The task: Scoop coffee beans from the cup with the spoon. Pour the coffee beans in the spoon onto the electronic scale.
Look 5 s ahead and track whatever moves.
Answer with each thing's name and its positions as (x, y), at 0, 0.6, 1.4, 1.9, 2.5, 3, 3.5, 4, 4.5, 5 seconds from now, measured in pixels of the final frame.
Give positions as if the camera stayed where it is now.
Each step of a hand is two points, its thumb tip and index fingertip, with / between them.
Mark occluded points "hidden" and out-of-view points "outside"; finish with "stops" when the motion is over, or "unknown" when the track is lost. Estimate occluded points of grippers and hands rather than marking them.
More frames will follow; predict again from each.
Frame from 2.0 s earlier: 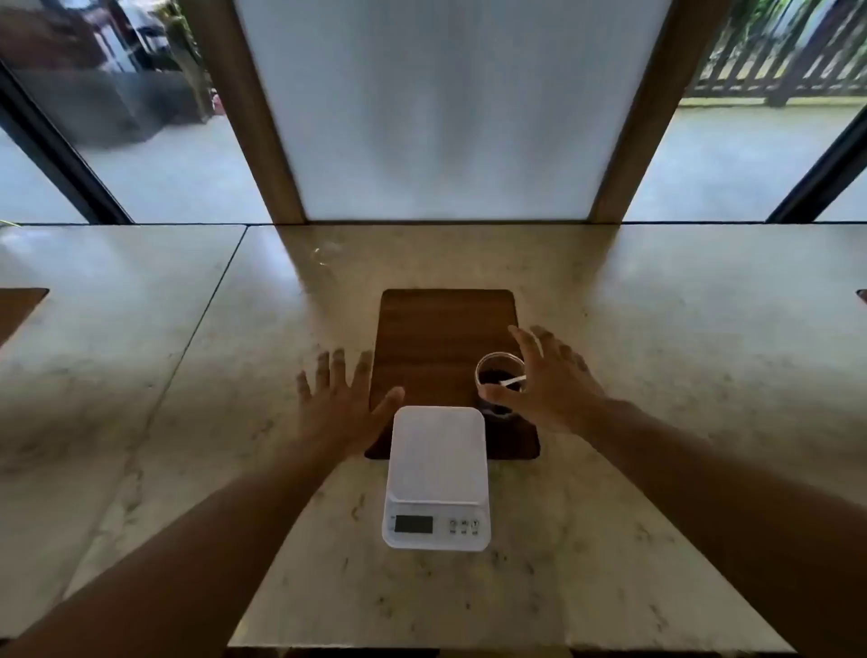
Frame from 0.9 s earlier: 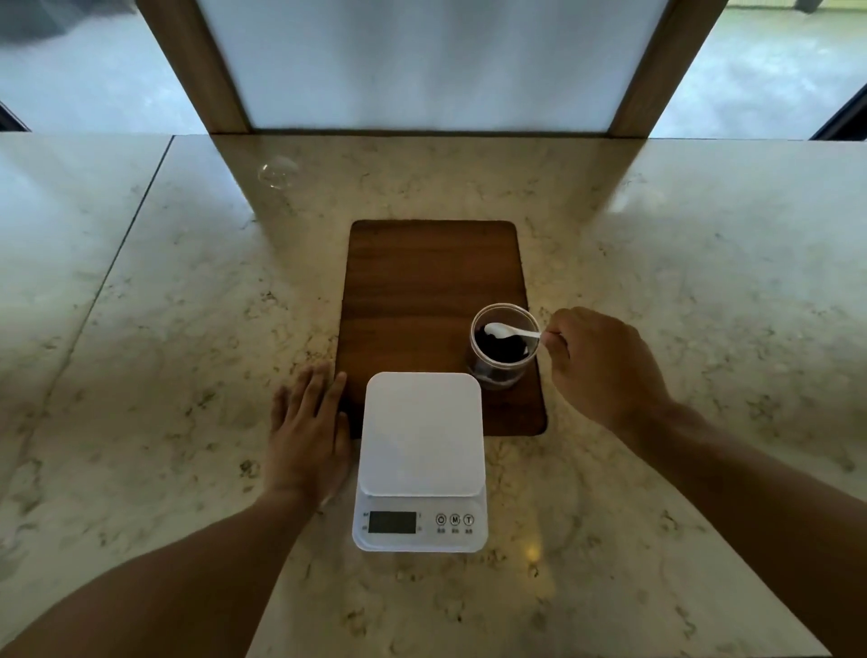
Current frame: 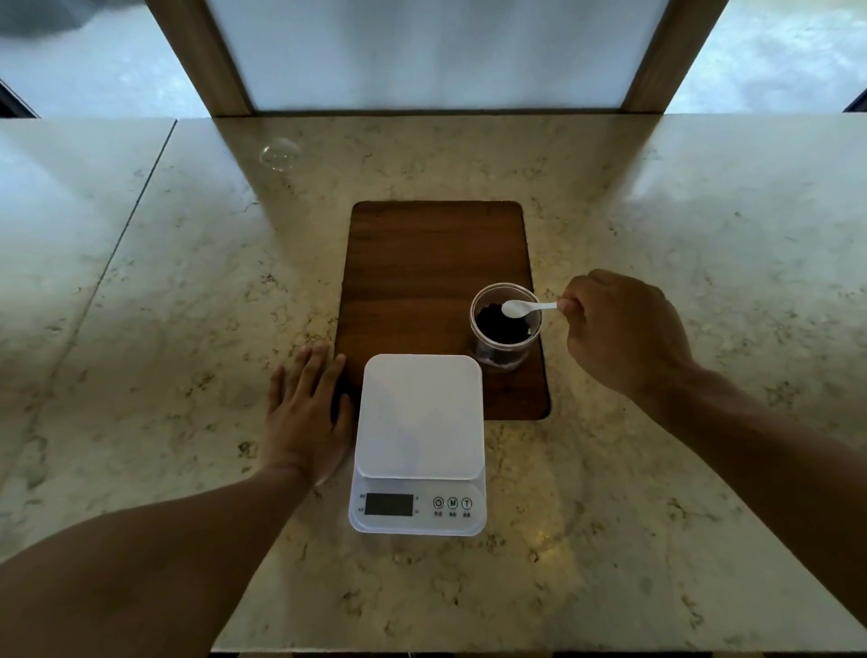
white plastic spoon: (535, 307) (525, 323) (532, 323) (528, 321) (522, 324) (527, 320) (526, 318) (529, 319) (507, 336) (466, 397)
spoonful of coffee beans: hidden hidden hidden hidden hidden (493, 321) (491, 318) (496, 317) (472, 332) (431, 395)
right hand: (567, 299)/(568, 307) (550, 302)/(547, 314) (563, 316)/(555, 324) (567, 316)/(557, 324) (548, 304)/(550, 321) (561, 309)/(551, 327) (561, 313)/(553, 328) (572, 315)/(562, 330) (554, 331)/(545, 352) (505, 390)/(499, 409)

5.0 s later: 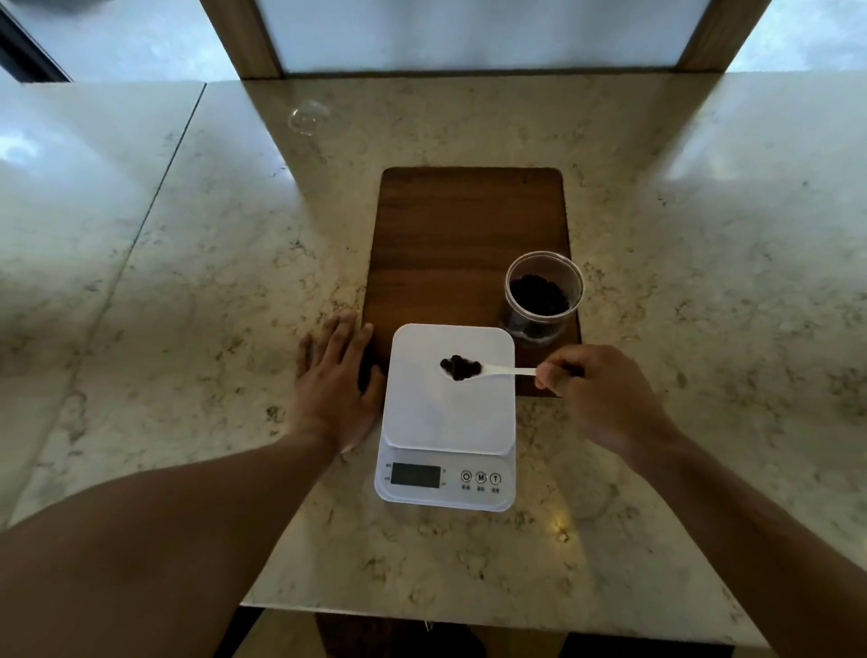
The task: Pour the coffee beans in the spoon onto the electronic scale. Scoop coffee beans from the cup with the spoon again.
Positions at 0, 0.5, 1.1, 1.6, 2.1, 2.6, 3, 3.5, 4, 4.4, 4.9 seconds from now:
white plastic spoon: (499, 370) (490, 369) (539, 283) (553, 284) (563, 282) (561, 294) (564, 299) (563, 293) stops
spoonful of coffee beans: (461, 368) (448, 381) (445, 392) stops
right hand: (541, 364)/(534, 384) (537, 363)/(531, 375) (598, 290)/(595, 297) (597, 279)/(597, 289) (614, 271)/(608, 279) (596, 268)/(589, 284) (597, 279)/(584, 299) (597, 273)/(599, 285) (600, 279)/(586, 296) (600, 282)/(591, 299) (607, 283)/(598, 299)

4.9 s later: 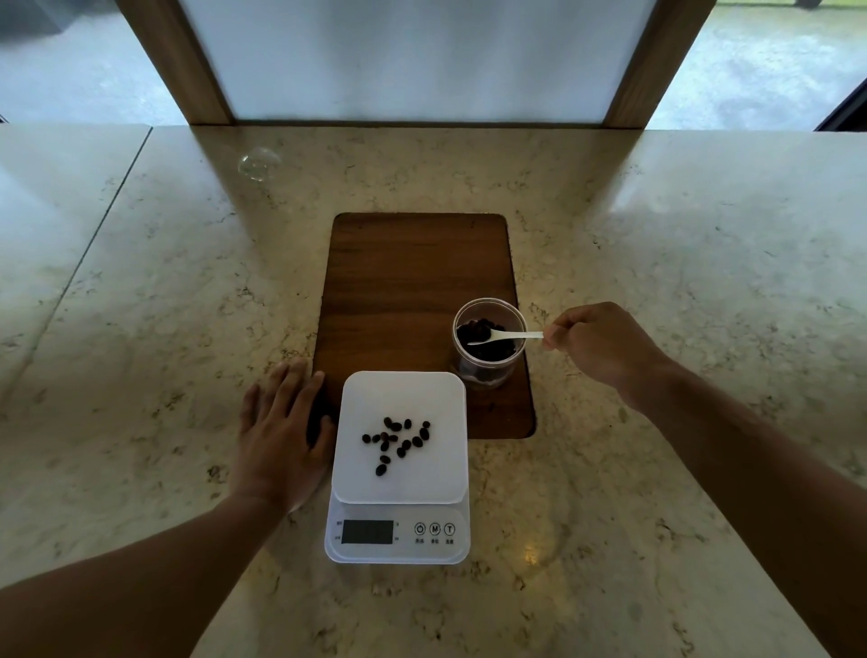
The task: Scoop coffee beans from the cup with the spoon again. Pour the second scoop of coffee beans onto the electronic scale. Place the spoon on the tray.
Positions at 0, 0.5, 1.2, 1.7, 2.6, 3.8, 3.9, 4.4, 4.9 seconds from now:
white plastic spoon: (511, 335) (521, 333) (526, 333) (486, 351) (450, 399) (484, 404) (503, 421) (512, 432) (494, 435)
spoonful of coffee beans: (474, 332) (485, 329) (491, 327) (451, 345) (413, 399) (408, 418) stops
right hand: (548, 328)/(540, 344) (562, 327)/(553, 345) (570, 332)/(560, 348) (534, 343)/(525, 365) (490, 391)/(481, 397) (528, 430)/(516, 426) (544, 457)/(532, 450) (537, 459)/(539, 453) (496, 467)/(509, 482)

